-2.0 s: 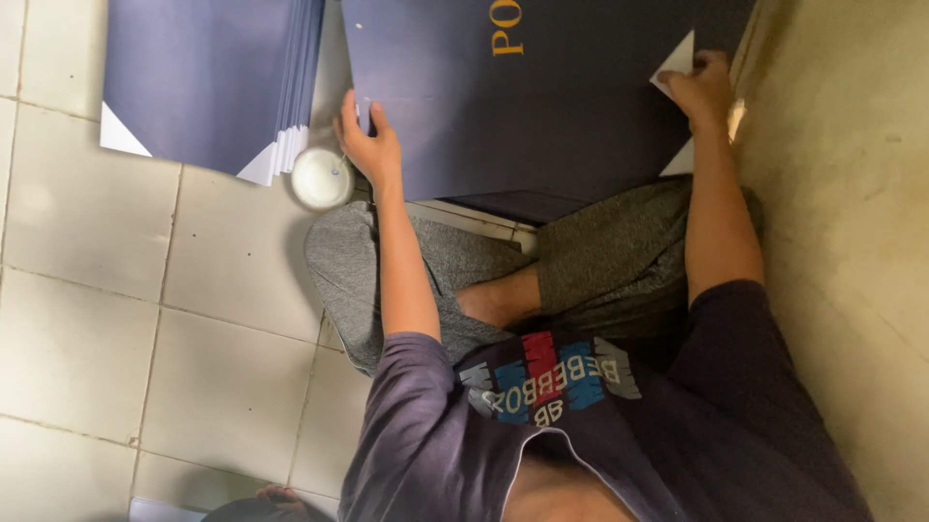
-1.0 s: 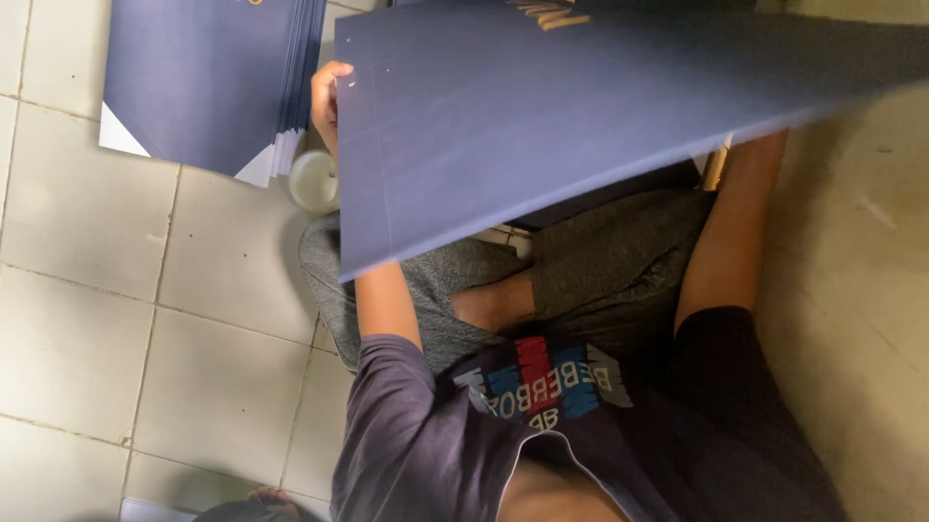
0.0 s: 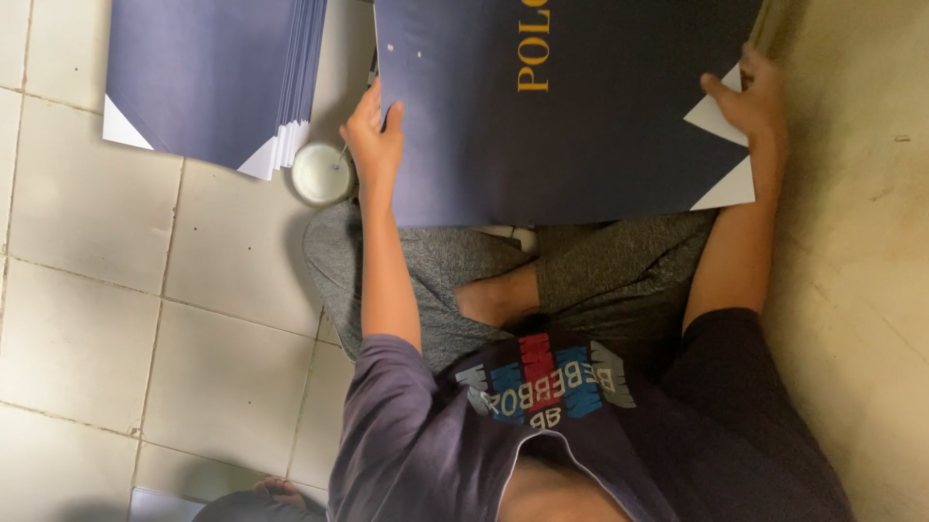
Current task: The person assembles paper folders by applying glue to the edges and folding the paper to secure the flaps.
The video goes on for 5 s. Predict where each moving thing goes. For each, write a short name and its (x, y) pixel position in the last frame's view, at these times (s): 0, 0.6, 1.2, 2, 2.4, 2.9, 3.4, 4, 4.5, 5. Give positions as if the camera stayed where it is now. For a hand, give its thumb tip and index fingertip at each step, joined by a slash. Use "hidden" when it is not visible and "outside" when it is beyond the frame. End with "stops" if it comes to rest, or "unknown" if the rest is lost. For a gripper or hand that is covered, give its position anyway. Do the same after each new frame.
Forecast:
navy POLO paper sheet: (566, 101) (556, 110) (536, 103) (538, 99) (534, 89) (559, 57) (557, 63) (545, 89) (531, 89) (526, 112)
left hand: (398, 106)/(378, 81) (392, 116)/(374, 98) (377, 92)/(351, 69) (369, 84)/(349, 68) (373, 95)/(340, 78) (366, 98)/(334, 70) (383, 99)/(379, 86) (395, 122)/(358, 117) (473, 136)/(480, 119) (468, 164)/(478, 163)
right hand: (702, 74)/(749, 42) (696, 117)/(708, 89) (681, 66)/(695, 31) (740, 68)/(752, 22) (729, 68)/(788, 19) (847, 59)/(858, 29) (773, 50)/(782, 64) (589, 145)/(598, 90) (537, 134)/(536, 110) (532, 167)/(527, 161)

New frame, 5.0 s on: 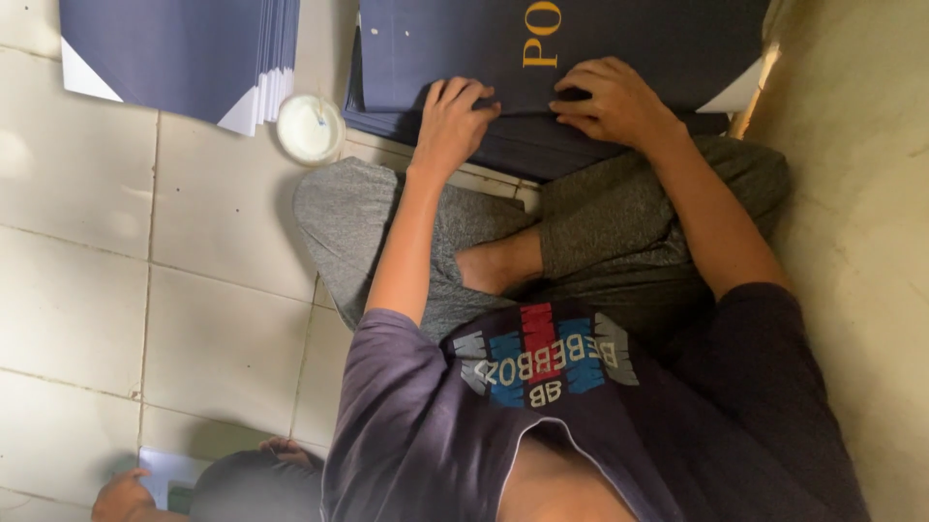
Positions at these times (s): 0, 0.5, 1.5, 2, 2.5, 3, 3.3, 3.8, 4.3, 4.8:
left hand: (485, 112)/(497, 111) (485, 102)/(482, 72) (490, 81)/(493, 64) (475, 76)/(487, 75) (477, 97)/(485, 104) (456, 99)/(484, 64) (500, 90)/(505, 56) (485, 51)/(483, 23) (493, 56)/(483, 21) (499, 62)/(485, 16)
right hand: (557, 116)/(552, 110) (557, 99)/(553, 80) (532, 86)/(533, 63) (523, 77)/(523, 74) (528, 102)/(526, 103) (557, 86)/(536, 77) (578, 79)/(554, 75) (654, 76)/(644, 73) (658, 86)/(621, 74) (639, 71)/(622, 59)

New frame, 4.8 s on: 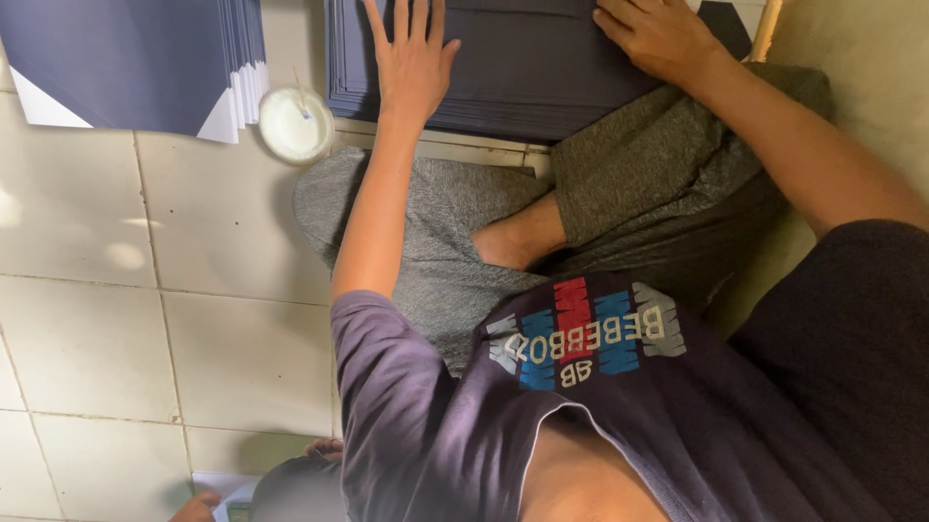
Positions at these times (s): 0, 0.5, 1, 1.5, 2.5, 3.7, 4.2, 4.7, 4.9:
navy POLO paper sheet: (530, 9) (535, 8) outside (523, 7) (555, 4) stops
left hand: (461, 35)/outside (458, 30)/outside (459, 41)/(446, 5) (456, 37)/outside (502, 60)/(510, 13) (339, 10)/(345, 33) (332, 21)/(329, 33) (344, 27)/(333, 34) (345, 28)/(333, 49)
right hand: (617, 20)/(595, 9) (655, 26)/(614, 19) (511, 25)/(466, 16) (627, 48)/(578, 27) (613, 43)/(565, 40) (500, 45)/(471, 40) (513, 45)/(487, 41) (605, 50)/(573, 48) (511, 61)/(478, 48)

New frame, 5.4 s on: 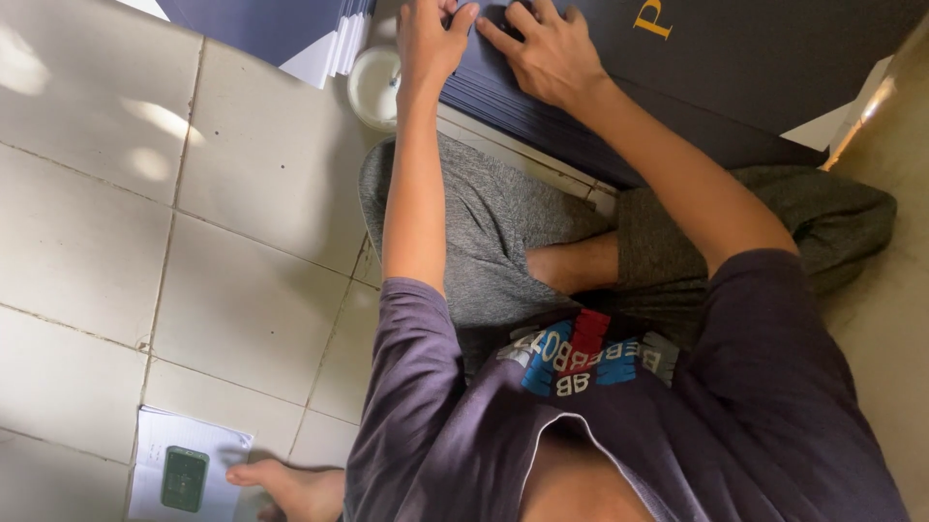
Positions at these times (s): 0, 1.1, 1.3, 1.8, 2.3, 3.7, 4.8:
navy POLO paper sheet: (675, 51) (676, 26) (676, 8) (597, 43) outside hidden outside
left hand: (470, 7)/(451, 19) (601, 82)/(582, 72) (653, 90)/(630, 62) (496, 85)/(497, 119) (455, 78)/(435, 105) (554, 15)/outside (508, 22)/outside
right hand: (505, 42)/(482, 19) (728, 85)/(740, 74) (742, 64)/(744, 67) (592, 98)/(586, 54) outside unknown

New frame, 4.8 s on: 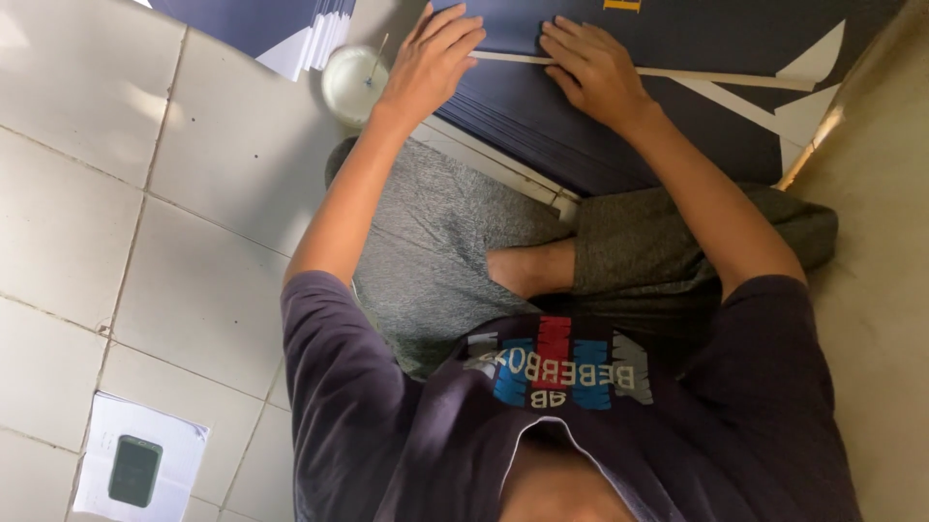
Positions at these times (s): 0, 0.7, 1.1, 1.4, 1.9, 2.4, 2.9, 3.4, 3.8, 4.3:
navy POLO paper sheet: (631, 35) (642, 22) (653, 24) (641, 32) (652, 37) (671, 33) (679, 37) (685, 36) stops
left hand: (472, 56)/(482, 32) (473, 40)/(470, 6) (480, 38)/(477, 28) (475, 37)/(475, 31) (480, 29)/(491, 32) (526, 34)/(523, 44) (520, 35)/(523, 44) (492, 5)/(513, 19) outside/(517, 3) outside/(517, 6)
right hand: (545, 64)/(539, 38) (543, 42)/(539, 10) (545, 51)/(544, 24) (537, 43)/(535, 33) (536, 46)/(539, 29) (535, 47)/(539, 37) (536, 50)/(546, 42) (640, 63)/(647, 42) (642, 55)/(649, 47) (645, 60)/(644, 51)

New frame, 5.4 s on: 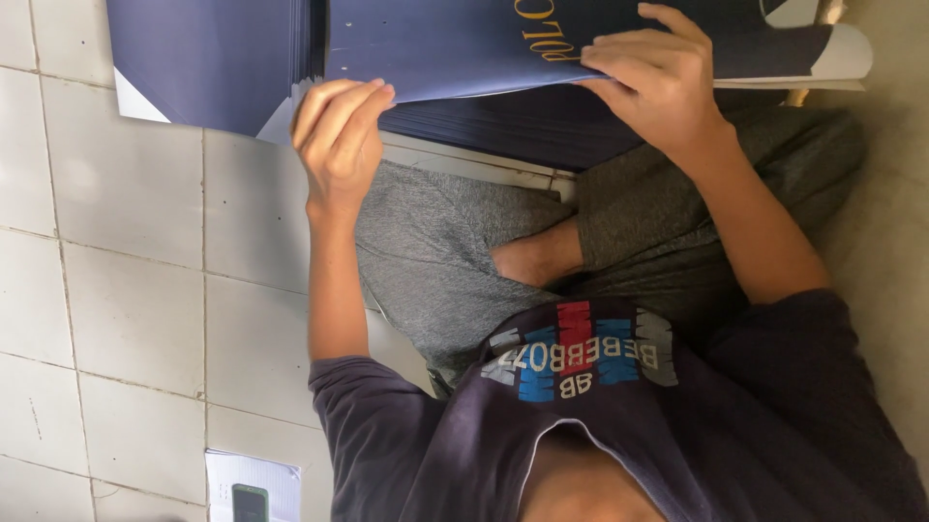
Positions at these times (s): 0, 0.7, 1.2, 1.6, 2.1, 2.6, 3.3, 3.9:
navy POLO paper sheet: (581, 41) (580, 48) (584, 38) (581, 53) (582, 51) (584, 47) (569, 48) (542, 50)
left hand: (369, 79)/(392, 89) (381, 92)/(398, 97) (412, 79)/(423, 81) (393, 110)/(423, 98) (408, 109)/(427, 100) (408, 109)/(424, 92) (489, 76)/(515, 45) (446, 60)/(460, 54)
right hand: (568, 77)/(588, 60) (545, 75)/(547, 82) (534, 73)/(531, 76) (542, 103)/(522, 102) (462, 107)/(433, 100) (548, 99)/(518, 101) (664, 69)/(674, 29) (628, 84)/(627, 57)

